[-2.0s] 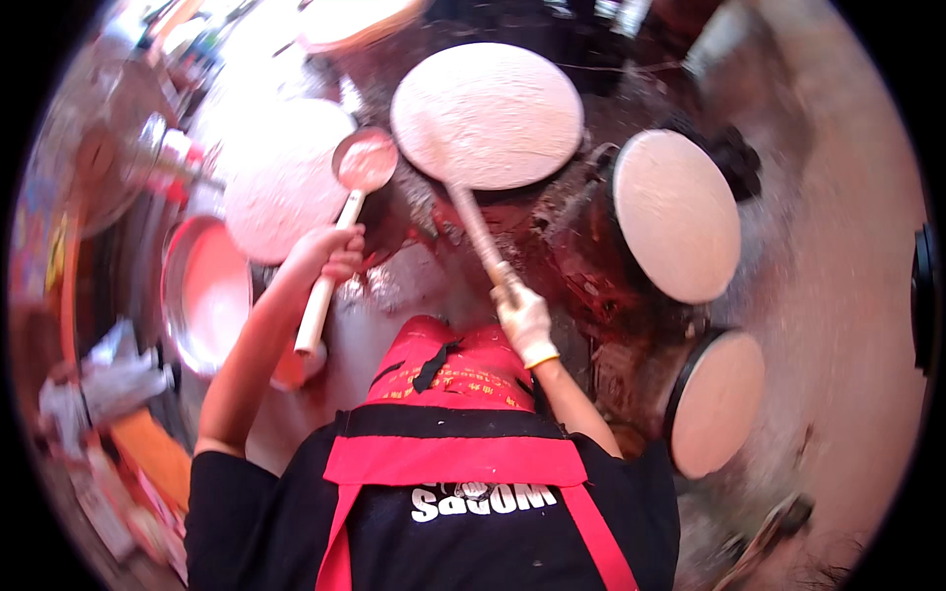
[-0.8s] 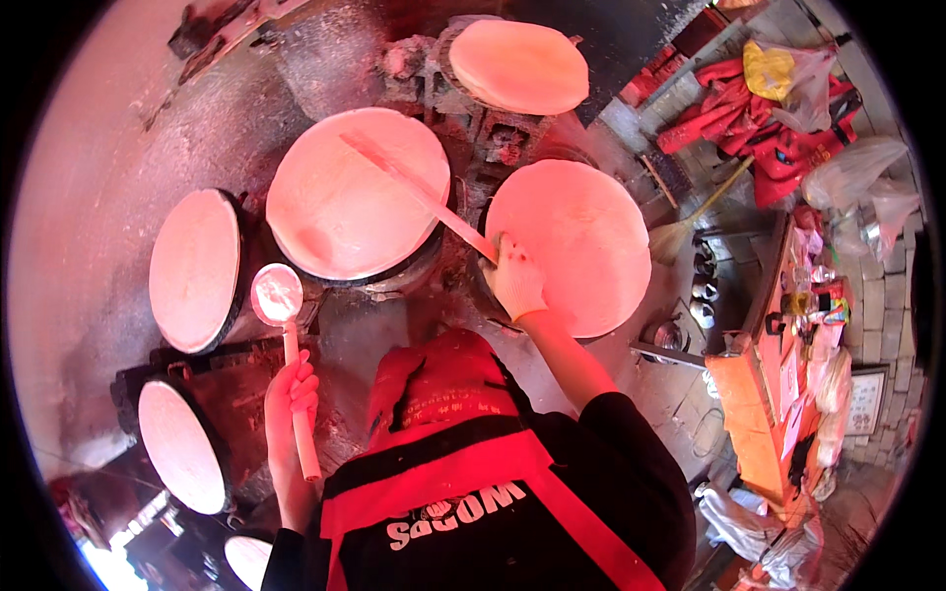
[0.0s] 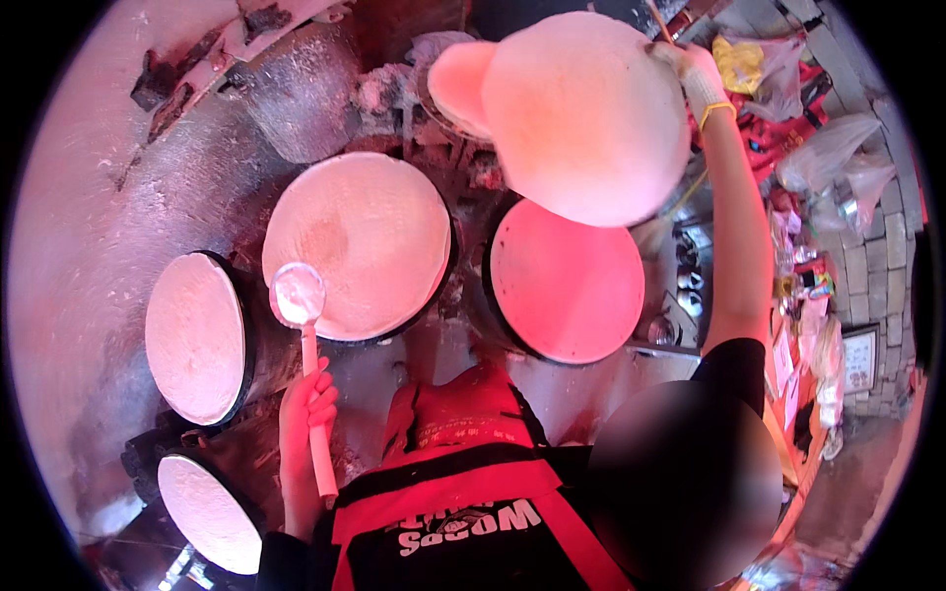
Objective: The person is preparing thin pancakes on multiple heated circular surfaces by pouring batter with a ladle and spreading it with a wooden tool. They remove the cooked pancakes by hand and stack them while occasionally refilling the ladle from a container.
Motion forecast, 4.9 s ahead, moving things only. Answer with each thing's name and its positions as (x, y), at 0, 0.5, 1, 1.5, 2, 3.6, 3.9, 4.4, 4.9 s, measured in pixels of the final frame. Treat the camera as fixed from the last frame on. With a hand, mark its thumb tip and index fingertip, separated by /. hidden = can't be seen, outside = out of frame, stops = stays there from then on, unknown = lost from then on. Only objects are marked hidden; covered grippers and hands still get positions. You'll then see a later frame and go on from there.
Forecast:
ladle with pale handle: (309, 349) (381, 433) (511, 553) (616, 584) (590, 582) outside (636, 534) (679, 291) (599, 236)
long flat wooden spreader: (664, 30) (570, 121) (479, 217) outside (582, 587) (571, 511) (635, 369) (674, 239) (636, 261)
thin round pancake: (587, 118) (504, 93) stops
left hand: (313, 373)/(325, 360) (387, 455)/(394, 435) (518, 561)/(518, 545) (618, 576)/(613, 585) (587, 580)/(589, 580) (621, 590)/(626, 586) (639, 541)/(642, 535) (682, 312)/(672, 300) (599, 267)/(596, 260)
right hand: (651, 53)/(657, 65) (547, 124)/(546, 129) (482, 254)/(476, 258) (556, 575)/(547, 577) (573, 571)/(571, 585) (613, 473)/(593, 482) (676, 367)/(657, 368) (701, 273)/(694, 256) (646, 300)/(647, 277)

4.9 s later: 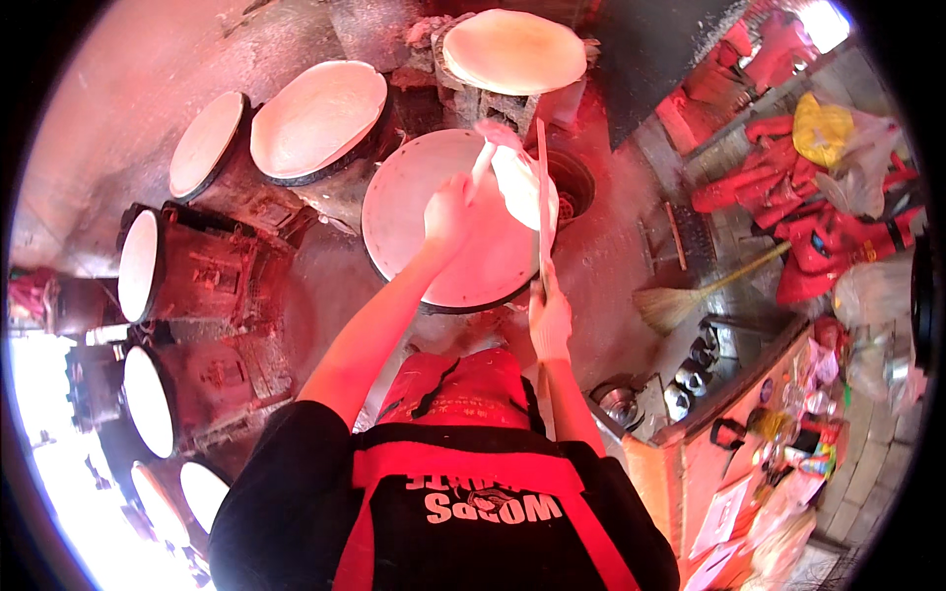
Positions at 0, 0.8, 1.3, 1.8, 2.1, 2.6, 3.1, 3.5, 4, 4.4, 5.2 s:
ladle with pale handle: (480, 167) (400, 157) (323, 309) (323, 341) (330, 354) (335, 377) (330, 391) (316, 343) (264, 393) (272, 387) (344, 368)
long flat wooden spreader: (544, 236) (514, 269) (484, 235) (470, 236) (519, 225) (459, 205) (468, 271) (463, 307) (372, 220) (414, 301) (444, 285)
left hand: (469, 200)/(467, 191) (392, 182)/(409, 192) (341, 333)/(337, 341) (351, 365)/(351, 373) (355, 375)/(360, 369) (366, 399)/(366, 388) (357, 414)/(360, 405) (328, 373)/(334, 368) (279, 419)/(286, 412) (286, 411)/(294, 404) (360, 398)/(367, 389)
right hand: (538, 289)/(552, 263) (503, 289)/(513, 274) (482, 240)/(487, 226) (474, 248)/(475, 233) (520, 250)/(520, 236) (518, 242)/(510, 236) (538, 309)/(524, 296) (510, 379)/(504, 362) (355, 237)/(359, 226) (406, 311)/(417, 297) (474, 353)/(470, 333)

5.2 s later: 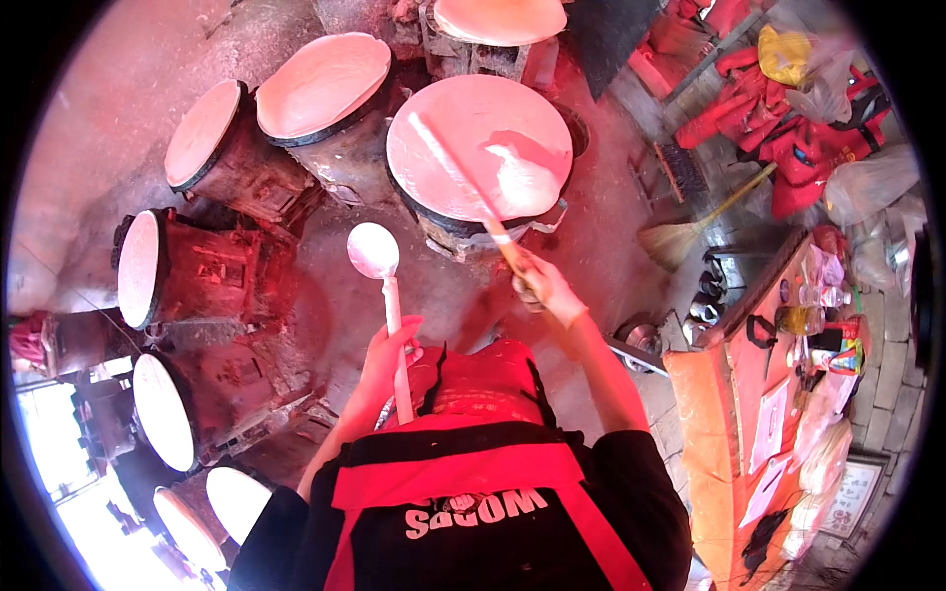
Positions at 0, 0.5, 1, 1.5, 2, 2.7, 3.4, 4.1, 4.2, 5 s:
ladle with pale handle: (390, 298) (413, 293) (394, 283) (387, 289) (399, 290) (415, 195) (363, 234) (248, 230) (237, 225) (189, 162)
long flat wooden spreader: (480, 204) (487, 175) (531, 232) (514, 214) (533, 191) (537, 207) (456, 245) (366, 216) (352, 161) (283, 24)
thin round pancake: (324, 86) (324, 86) (324, 86) (324, 86) (324, 86) (324, 86) (324, 86) (324, 86) (324, 86) (323, 59)
left hand: (411, 326)/(416, 320) (429, 313)/(430, 314) (402, 303)/(401, 309) (395, 309)/(397, 311) (409, 310)/(409, 316) (425, 212)/(421, 217) (366, 244)/(369, 248) (245, 246)/(257, 245) (241, 241)/(250, 242) (189, 170)/(195, 173)
right hand: (520, 266)/(512, 249) (516, 217)/(521, 193) (516, 236)/(522, 222) (508, 229)/(512, 219) (528, 194)/(526, 185) (551, 261)/(547, 246) (486, 293)/(489, 272) (404, 272)/(411, 245) (372, 224)/(379, 203) (303, 41)/(308, 44)

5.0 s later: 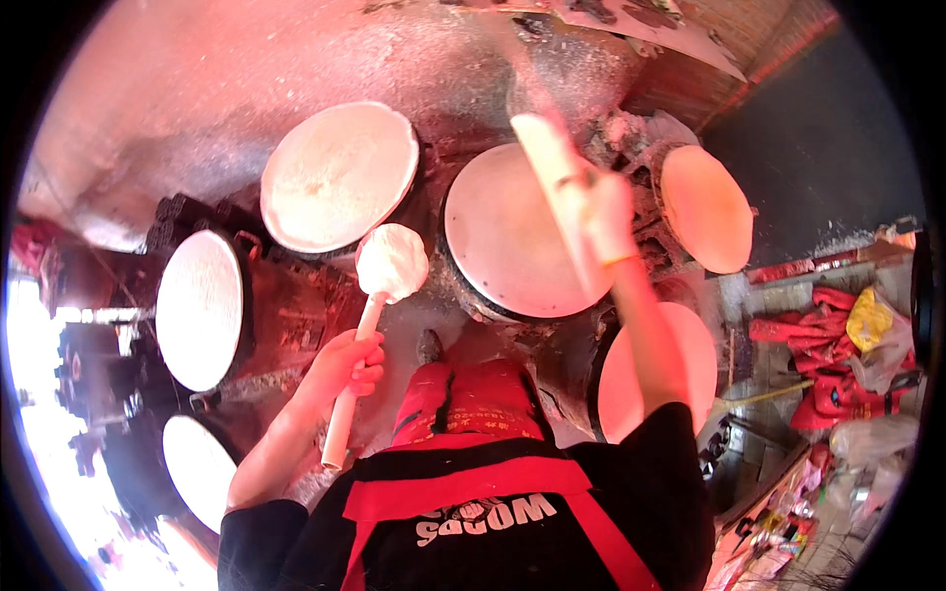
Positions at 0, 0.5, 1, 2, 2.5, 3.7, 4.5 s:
ladle with pale handle: (371, 315) (453, 199) (554, 201) (587, 155) (416, 239) (382, 366) (390, 393)
long flat wooden spreader: (550, 126) (805, 230) (749, 274) (580, 285) (545, 261) (548, 250) (547, 287)
thin round pancake: (562, 199) (728, 186) (702, 209) (709, 211) stops
left hand: (376, 339)/(380, 340) (430, 214)/(454, 220) (526, 220)/(550, 226) (547, 169)/(555, 160) (412, 260)/(425, 249) (397, 370)/(405, 382) (409, 407)/(414, 405)
right hand: (575, 187)/(574, 191) (785, 219)/(780, 226) (730, 264)/(728, 272) (566, 307)/(580, 295) (547, 259)/(559, 250) (592, 302)/(583, 282) (598, 331)/(583, 313)

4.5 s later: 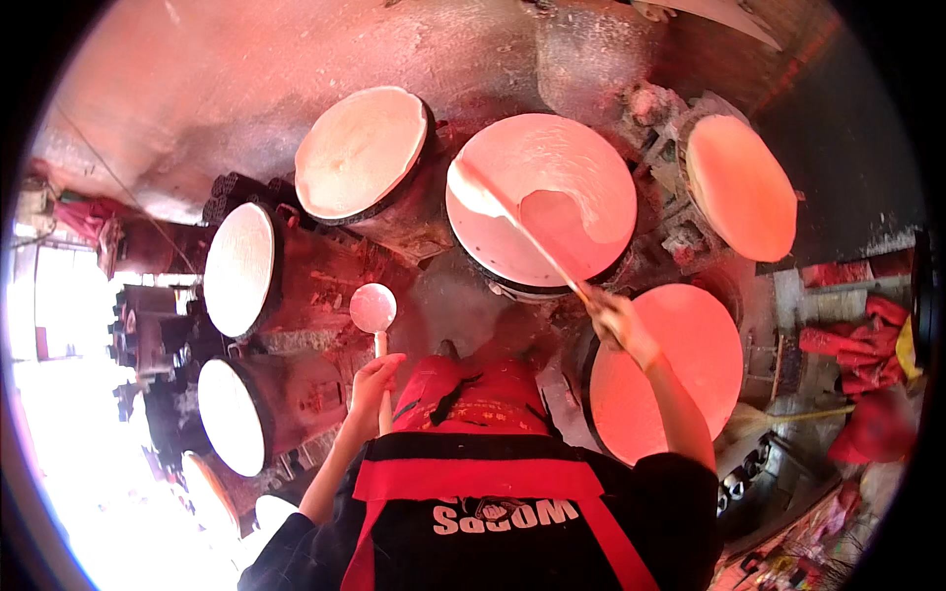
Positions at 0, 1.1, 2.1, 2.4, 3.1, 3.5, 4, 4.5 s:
ladle with pale handle: (380, 344) (306, 342) (404, 341) (398, 324) (403, 321) (442, 248) (428, 252) (343, 343)
long flat wooden spreader: (544, 254) (461, 255) (586, 278) (562, 263) (546, 275) (536, 323) (574, 301) (480, 309)
left hand: (395, 359)/(402, 359) (306, 352)/(322, 355) (406, 358)/(422, 354) (395, 342)/(410, 340) (400, 341)/(404, 344) (449, 263)/(443, 268) (429, 261)/(438, 267) (347, 350)/(351, 351)
right hand: (597, 304)/(585, 285) (454, 263)/(464, 249) (587, 309)/(584, 305) (558, 283)/(564, 262) (540, 291)/(545, 278) (524, 344)/(532, 328) (560, 312)/(570, 296) (500, 369)/(506, 343)

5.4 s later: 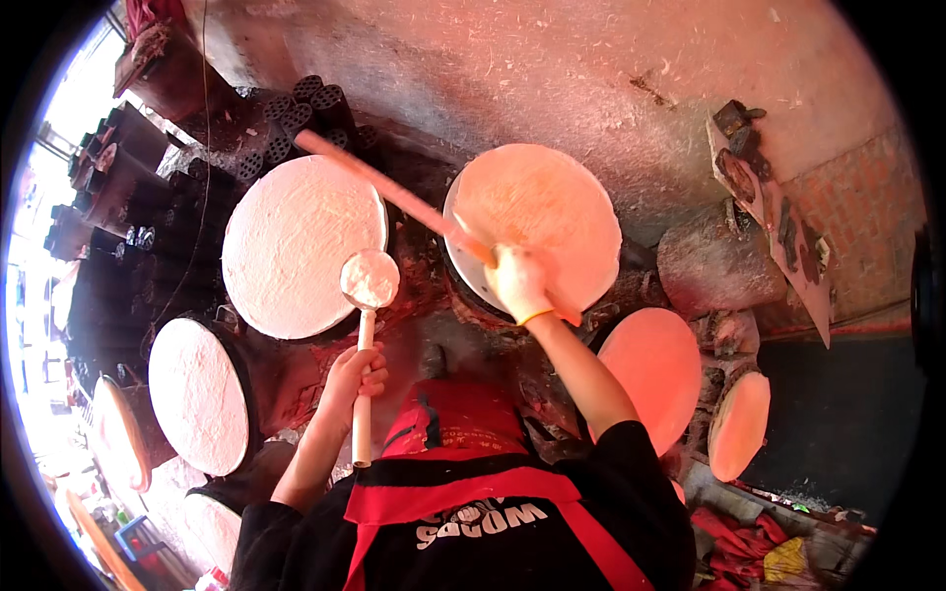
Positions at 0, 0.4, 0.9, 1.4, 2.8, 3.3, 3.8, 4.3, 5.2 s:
ladle with pale handle: (367, 329) (426, 293) (505, 368) (514, 491) outside outside outside (456, 449) (588, 200)
long flat wooden spreader: (436, 222) (819, 266) (766, 492) (716, 480) outside outside outside (511, 389) (591, 293)
thin round pancake: (535, 229) (725, 222) (774, 416) (741, 421) hidden hidden hidden (740, 428) (740, 428)
left hand: (376, 351)/(380, 347) (427, 311)/(432, 310) (487, 375)/(505, 374) (495, 502)/(516, 497) outside unknown
right hand: (492, 261)/(501, 262) (796, 273)/(792, 272) (766, 473)/(765, 472) (707, 463)/(708, 471) outside outside outside (563, 474)/(562, 446) (586, 306)/(592, 289)

